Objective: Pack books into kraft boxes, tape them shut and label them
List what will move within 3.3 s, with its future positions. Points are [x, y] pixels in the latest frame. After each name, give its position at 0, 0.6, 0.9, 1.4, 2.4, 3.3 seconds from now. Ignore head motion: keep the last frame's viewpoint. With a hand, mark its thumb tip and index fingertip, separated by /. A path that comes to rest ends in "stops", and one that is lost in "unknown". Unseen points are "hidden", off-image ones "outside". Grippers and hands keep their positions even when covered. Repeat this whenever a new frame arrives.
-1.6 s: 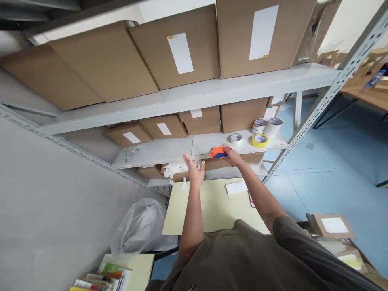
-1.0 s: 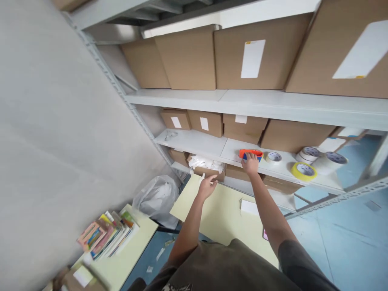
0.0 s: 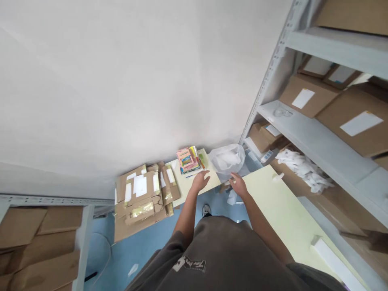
small peach picture book: [186, 159] [176, 160] [178, 161] [231, 161] [328, 215] [322, 200]
left hand: [209, 177]/[210, 171] [176, 163]/[177, 164] [175, 164]/[175, 163] [225, 164]/[225, 160] [319, 218]/[324, 212] [314, 206]/[319, 198]
right hand: [229, 179]/[227, 174] [184, 169]/[182, 163] [185, 165]/[185, 157] [235, 170]/[238, 164] [326, 224]/[328, 218] [315, 209]/[319, 203]

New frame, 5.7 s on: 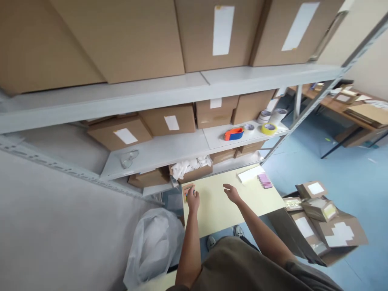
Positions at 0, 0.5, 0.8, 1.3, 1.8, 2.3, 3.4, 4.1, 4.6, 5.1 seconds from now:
orange and blue tape dispenser: [233, 134] [233, 134] [232, 133] [241, 145] [257, 191] [264, 196] [267, 198] stops
white foam wrapping sheet: hidden hidden hidden hidden hidden hidden hidden hidden [151, 255] [162, 240]
right hand: [224, 190]/[221, 186] [242, 148]/[239, 142] [235, 136]/[232, 133] [245, 150]/[243, 148] [261, 197]/[259, 196] [266, 202]/[265, 200] [183, 232]/[178, 225] [168, 231]/[164, 229] [149, 255]/[149, 253] [162, 232]/[164, 229]

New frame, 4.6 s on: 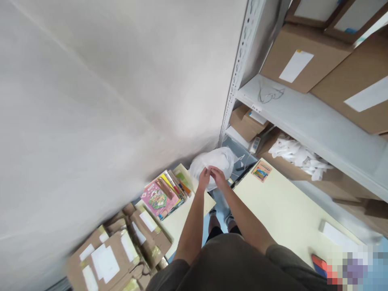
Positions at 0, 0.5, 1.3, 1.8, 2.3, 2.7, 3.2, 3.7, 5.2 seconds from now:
small peach picture book: [262, 171] [262, 171] [262, 171] [262, 171] [262, 171] [262, 171] [262, 171] [262, 171] [256, 165]
white foam wrapping sheet: [210, 170] [236, 179] [293, 222] [279, 220] [267, 213] [274, 218] [267, 211] [277, 217] [272, 216]
left hand: [210, 169]/[211, 168] [233, 181]/[235, 174] unknown
right hand: [211, 169]/[210, 167] [244, 176]/[242, 174] [332, 250]/[326, 243] unknown

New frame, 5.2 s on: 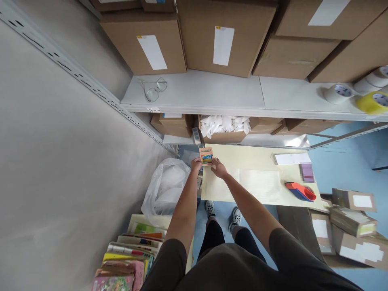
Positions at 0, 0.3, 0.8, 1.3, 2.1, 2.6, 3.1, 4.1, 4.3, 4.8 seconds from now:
small peach picture book: [207, 156] [212, 159] [218, 183] [217, 182] [237, 181] [239, 180] [218, 172] [226, 172] [235, 174] [241, 173]
white foam wrapping sheet: [246, 184] [246, 184] [248, 184] [247, 186] [256, 186] [254, 187] [236, 175] [238, 173] [242, 173] [242, 173]
left hand: [203, 161]/[203, 158] [207, 166]/[206, 161] [210, 190]/[207, 186] [213, 188]/[212, 187] [246, 200]/[246, 191] [232, 193]/[233, 185] [216, 181]/[215, 179] [224, 180]/[223, 179] [235, 178]/[232, 173] [238, 180]/[238, 175]
right hand: [212, 169]/[210, 161] [221, 164]/[221, 161] [227, 186]/[226, 183] [219, 195]/[216, 185] [250, 186]/[248, 181] [242, 189]/[238, 183] unknown

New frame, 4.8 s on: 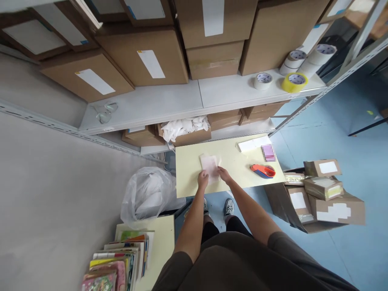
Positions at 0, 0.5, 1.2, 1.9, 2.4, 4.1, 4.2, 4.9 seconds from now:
small peach picture book: [209, 167] [185, 161] stops
white foam wrapping sheet: [210, 167] [186, 160] [183, 159] stops
small kraft box with white labels: hidden hidden hidden outside outside outside outside [177, 217]
left hand: [208, 174]/[208, 170] [184, 166]/[183, 161] [169, 178]/[169, 170] outside outside outside outside [167, 218]/[164, 204]
right hand: [215, 169]/[215, 167] [189, 162]/[190, 160] [187, 169]/[186, 163] [168, 278]/[160, 271] outside outside outside [212, 189]/[207, 178]

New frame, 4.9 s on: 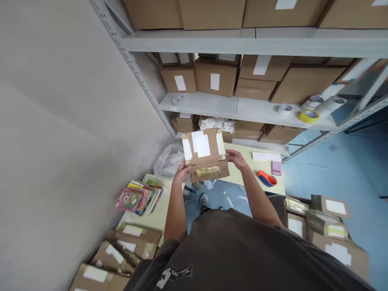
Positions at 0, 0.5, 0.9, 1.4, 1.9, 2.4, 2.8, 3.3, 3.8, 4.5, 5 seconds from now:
small kraft box with white labels: [205, 154] [214, 140] [221, 143] [226, 155] [234, 154] [230, 151] [229, 149] [229, 153] [230, 153] [228, 157] [231, 157]
left hand: [191, 165]/[189, 160] [203, 148]/[204, 143] [209, 149]/[209, 145] [219, 161]/[215, 156] [222, 151]/[215, 146] [221, 155]/[218, 147] [220, 152]/[219, 146] [220, 149]/[220, 148] [222, 149]/[222, 151] [224, 159]/[220, 152] [225, 156]/[220, 153]
right hand: [225, 157]/[224, 152] [235, 155]/[236, 148] [239, 157]/[241, 151] [234, 176]/[234, 168] [244, 170]/[241, 165] [238, 161]/[244, 155] [238, 161]/[243, 155] [237, 164]/[241, 158] [238, 160]/[242, 158] [237, 167]/[242, 161] unknown

